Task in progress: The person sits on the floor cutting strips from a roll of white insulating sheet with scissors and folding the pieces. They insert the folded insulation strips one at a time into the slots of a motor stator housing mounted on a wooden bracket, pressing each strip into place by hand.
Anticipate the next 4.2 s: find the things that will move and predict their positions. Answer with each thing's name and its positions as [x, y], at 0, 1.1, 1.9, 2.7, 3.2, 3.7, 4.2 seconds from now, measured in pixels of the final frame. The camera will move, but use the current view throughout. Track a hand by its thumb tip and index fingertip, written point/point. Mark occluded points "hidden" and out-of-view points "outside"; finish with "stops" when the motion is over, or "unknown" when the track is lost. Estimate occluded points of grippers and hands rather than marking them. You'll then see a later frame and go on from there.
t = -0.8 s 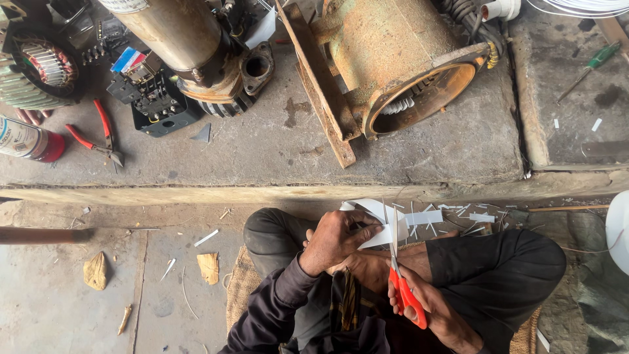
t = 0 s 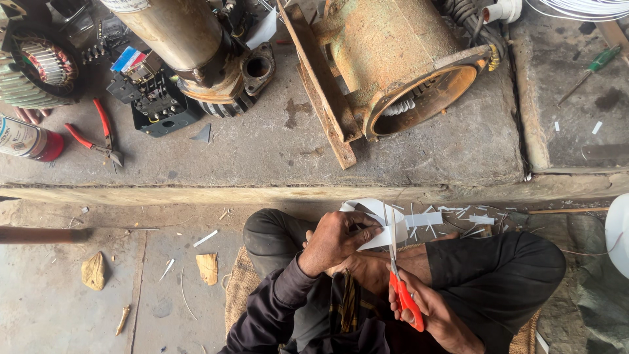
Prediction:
red-handled scissors: [400, 283] [399, 283] [482, 320] [507, 323] stops
roll of white insulating sheet: [366, 207] [366, 207] [366, 207] [362, 223] [376, 235] [366, 249] [369, 249]
cut white insulation strip: [379, 238] [379, 240] [372, 230] [415, 243] [411, 225] stops
left hand: [378, 233]/[376, 227] [379, 236]/[378, 229] [370, 225]/[370, 220] [360, 220]/[360, 212] [377, 240]/[373, 233] [363, 257]/[367, 225] [381, 266]/[386, 231]
right hand: [406, 306]/[392, 267] [397, 305]/[393, 268] [491, 341]/[486, 313] [437, 236]/[445, 229] [415, 259]/[431, 228] [395, 262]/[389, 242] [394, 256]/[390, 239]

